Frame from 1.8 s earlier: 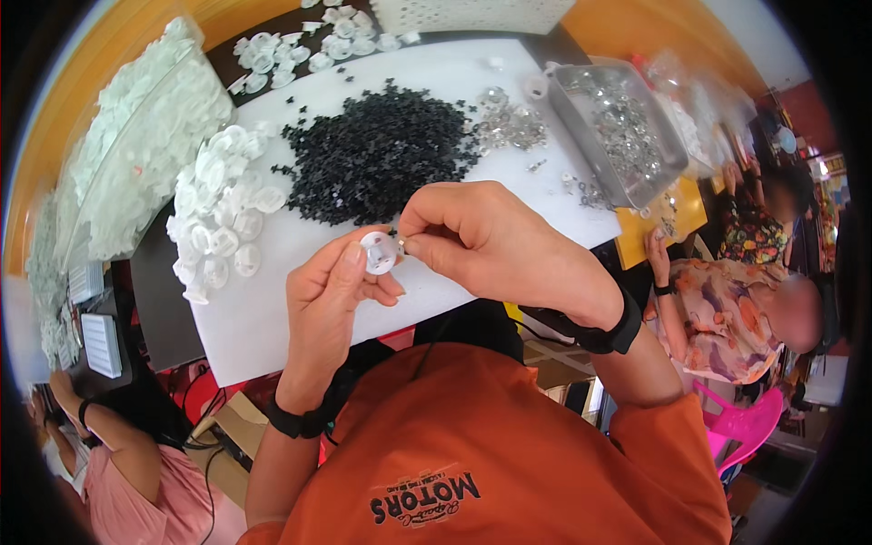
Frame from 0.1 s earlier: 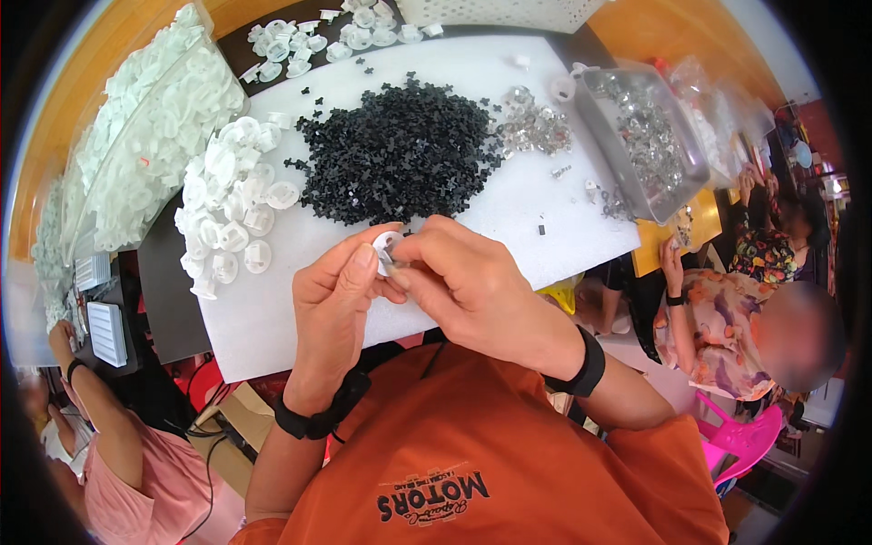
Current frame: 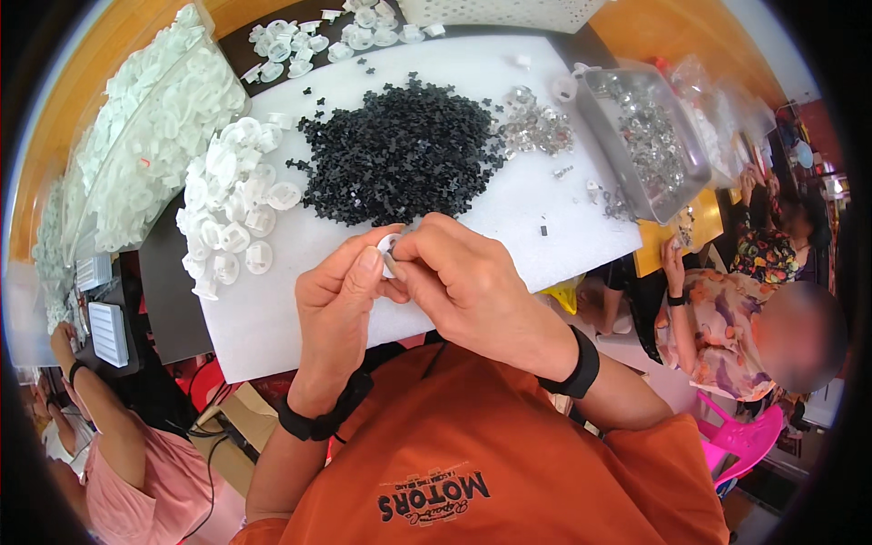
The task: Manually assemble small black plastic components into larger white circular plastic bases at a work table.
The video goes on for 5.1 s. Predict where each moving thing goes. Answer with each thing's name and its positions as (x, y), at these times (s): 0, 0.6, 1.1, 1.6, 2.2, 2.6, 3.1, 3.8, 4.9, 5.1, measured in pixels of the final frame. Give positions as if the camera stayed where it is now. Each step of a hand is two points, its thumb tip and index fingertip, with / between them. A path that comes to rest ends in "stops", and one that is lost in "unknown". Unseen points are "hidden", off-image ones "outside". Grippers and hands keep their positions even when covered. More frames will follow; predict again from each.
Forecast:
white round plastic base: (390, 255) (387, 258) (388, 263) (373, 261) (374, 259) (360, 260) (347, 260) (357, 271) (351, 275) (351, 277)
small silver metal clip: (390, 259) (389, 262) (388, 264) (371, 261) (374, 259) (360, 260) (347, 260) (357, 271) (353, 279) (353, 280)
left hand: (370, 249)/(399, 229) (373, 258)/(395, 234) (368, 254)/(399, 238) (339, 252)/(383, 238) (339, 252)/(383, 233) (330, 254)/(372, 234) (314, 253)/(355, 234) (319, 257)/(371, 244) (311, 226)/(366, 280) (310, 227)/(366, 281)
right hand: (406, 267)/(412, 262) (408, 266)/(414, 268) (418, 270)/(424, 272) (444, 241)/(427, 230) (426, 253)/(424, 245) (430, 247)/(428, 239) (424, 241)/(427, 236) (409, 235)/(417, 232) (364, 259)/(360, 256) (361, 263)/(360, 257)

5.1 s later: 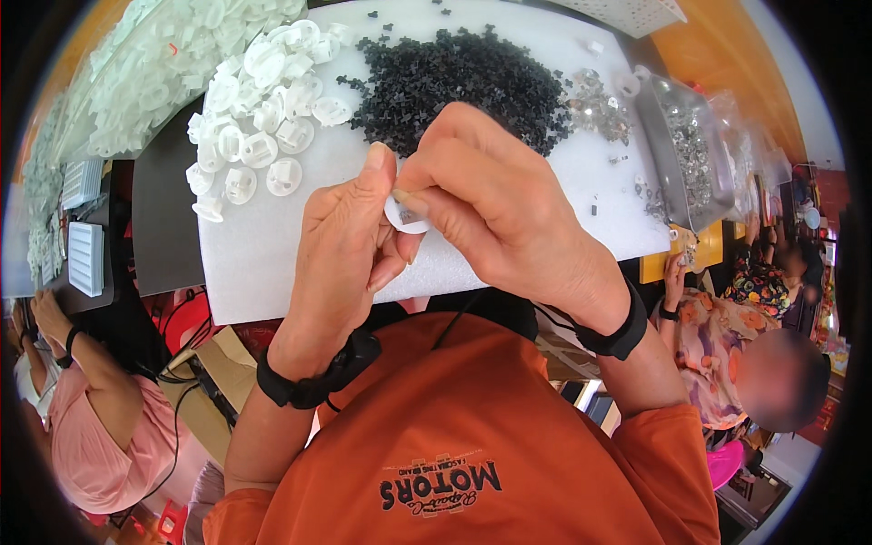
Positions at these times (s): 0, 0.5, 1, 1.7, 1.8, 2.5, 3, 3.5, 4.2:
white round plastic base: (406, 211) (412, 220) (426, 214) (432, 212) (432, 212) (434, 216) (441, 214) (437, 219) hidden
small silver metal clip: (407, 215) (412, 223) (427, 220) (433, 219) (433, 219) (438, 219) (442, 220) hidden hidden
small black plastic piece: hidden hidden (416, 206) (427, 204) (427, 204) (432, 206) (435, 208) hidden hidden
left hand: (371, 144)/(420, 220) (376, 155)/(426, 218) (397, 178)/(440, 196) (409, 215)/(443, 195) (412, 214)/(442, 195) (428, 205)/(449, 196) (424, 214)/(453, 196) (431, 214)/(447, 201) (448, 216)/(459, 202)
right hand: (423, 197)/(427, 189) (410, 204)/(421, 194) (439, 203)/(474, 224) (449, 207)/(474, 220) (450, 206)/(475, 219) (448, 210)/(473, 220) (452, 205)/(474, 219) (449, 208)/(468, 218) outside

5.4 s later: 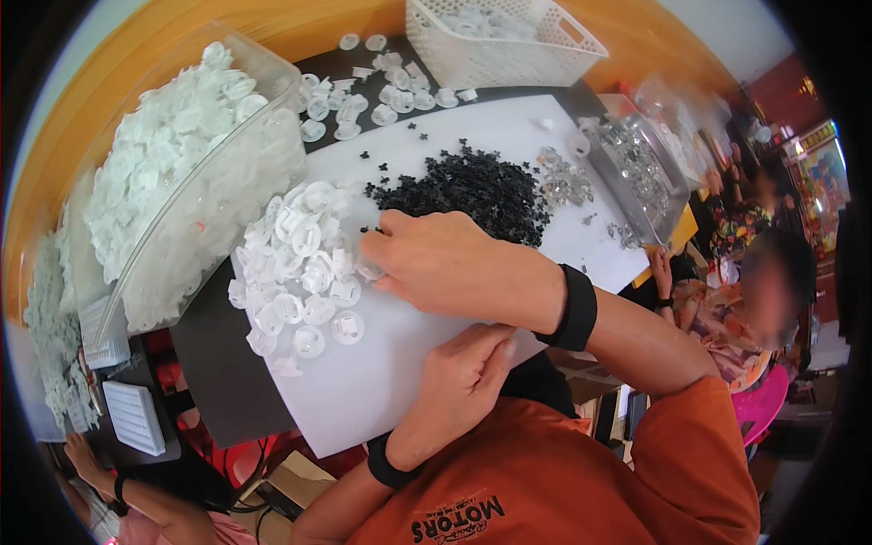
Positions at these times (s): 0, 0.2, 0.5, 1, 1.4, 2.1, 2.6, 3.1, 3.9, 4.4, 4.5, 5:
white round plastic base: (368, 267) (384, 272) (411, 281) (463, 297) (473, 311) (481, 320) (484, 321) (490, 320) (480, 318) (484, 319) (484, 319) (483, 333)
left hand: (508, 347)/(515, 331) (503, 345)/(511, 328) (494, 346)/(500, 341) (447, 314)/(463, 297) (442, 314)/(453, 288) (459, 326)/(454, 296) (470, 328)/(467, 296) (479, 328)/(480, 300) (460, 319)/(464, 292) (464, 321)/(469, 296) (463, 321)/(470, 297) (455, 313)/(469, 307)
right hand: (389, 282)/(392, 257) (382, 279)/(382, 259) (378, 285)/(376, 276) (476, 302)/(474, 290) (492, 329)/(483, 316) (491, 314)/(488, 313) (486, 301)/(484, 307) (490, 303)/(493, 309) (490, 306)/(492, 312) (490, 306)/(497, 314) (492, 303)/(497, 312) (489, 327)/(500, 333)

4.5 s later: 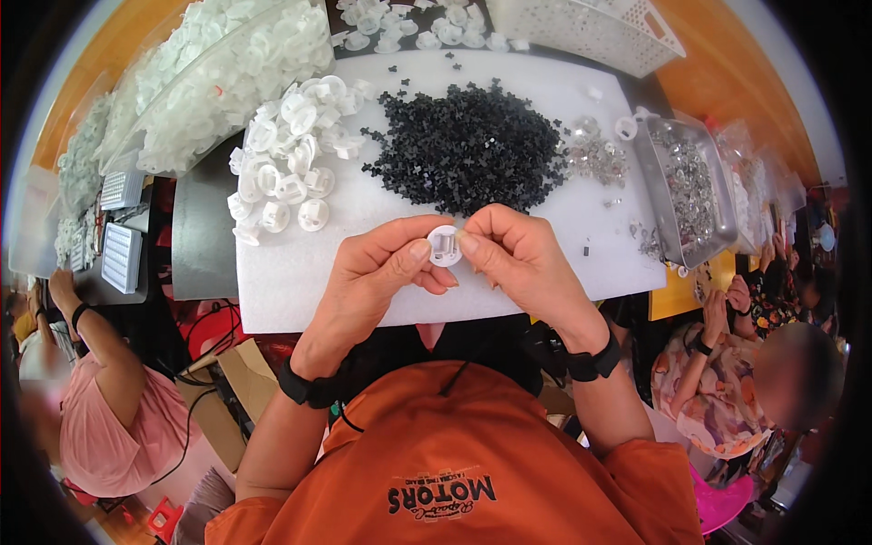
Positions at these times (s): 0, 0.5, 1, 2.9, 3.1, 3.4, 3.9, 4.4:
white round plastic base: (444, 245) (435, 257) (443, 250) (431, 244) stops
right hand: (466, 238)/(470, 253) (451, 259)/(463, 274) (452, 249)/(463, 272) (587, 183)/(575, 169) (575, 184)/(569, 172) (600, 200)/(597, 184) (597, 205)/(589, 192) (594, 201)/(598, 201)

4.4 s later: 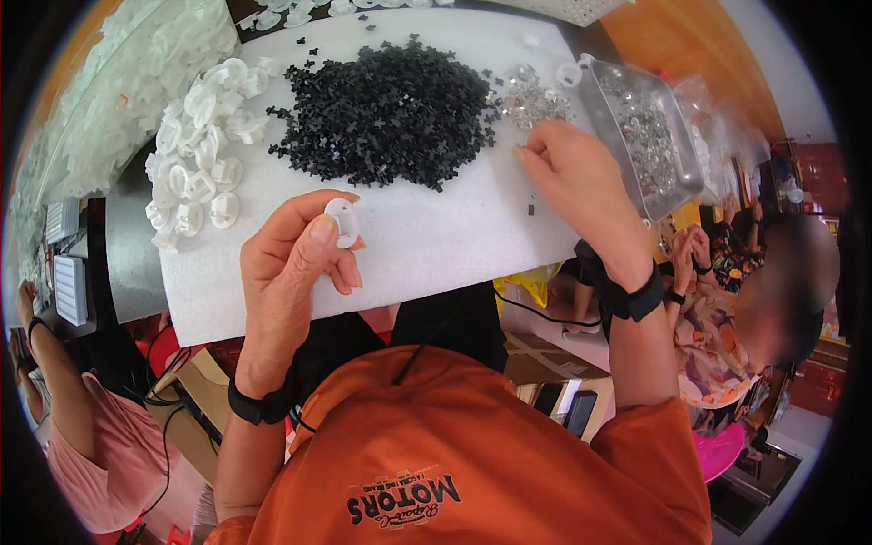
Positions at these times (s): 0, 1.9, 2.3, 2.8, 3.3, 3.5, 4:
small silver metal clip: hidden (484, 183) (341, 222) stops
left hand: (320, 216)/(348, 200) (300, 204)/(350, 198) (301, 207)/(352, 204) (301, 203)/(350, 198) (305, 205)/(353, 195) (313, 210)/(352, 193) (320, 221)/(348, 192)
right hand: (537, 154)/(542, 154) (497, 192)/(504, 190) (360, 227)/(363, 225) (355, 225)/(355, 225) (370, 248)/(356, 230) (359, 240)/(355, 234) (355, 236)/(361, 244)

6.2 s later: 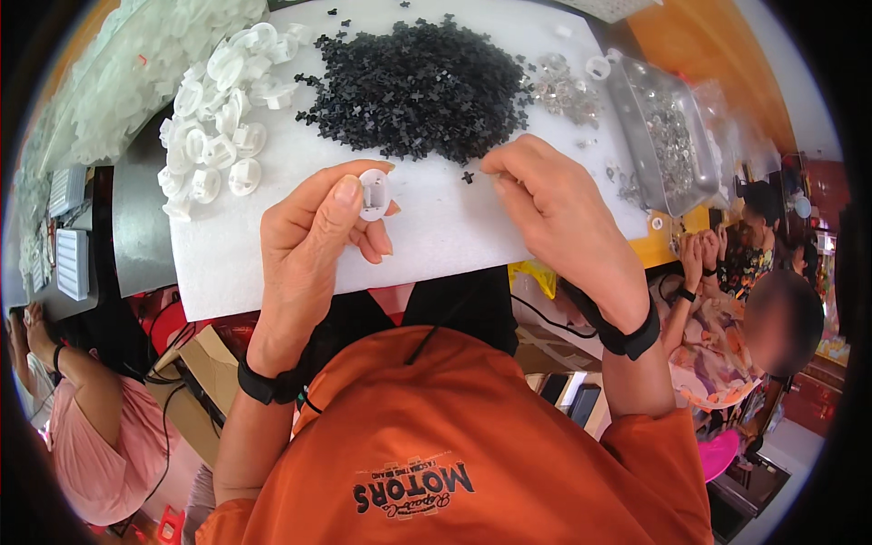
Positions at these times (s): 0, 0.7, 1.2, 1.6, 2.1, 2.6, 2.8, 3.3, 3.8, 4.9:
small silver metal clip: (372, 195) (368, 196) (367, 198) (366, 196) (369, 196) (367, 191) (365, 195) (356, 200) (359, 206) (376, 215)
small black plastic piece: (467, 177) (467, 180) (469, 183) (471, 197) hidden hidden hidden (343, 181) (350, 190) (364, 205)
left hand: (346, 177)/(387, 172) (336, 181)/(380, 167) (338, 181)/(385, 172) (338, 180)/(381, 171) (346, 179)/(384, 173) (332, 183)/(382, 168) (329, 181)/(383, 174) (313, 171)/(373, 196) (314, 172)/(374, 198) (343, 198)/(392, 195)
right hand: (506, 182)/(500, 169) (478, 184)/(491, 180) (478, 191)/(487, 180) (488, 202)/(491, 194) (486, 207)/(487, 204) (472, 201)/(477, 199) (420, 181)/(429, 190) (354, 176)/(360, 180) (361, 183)/(369, 181) (405, 193)/(424, 194)

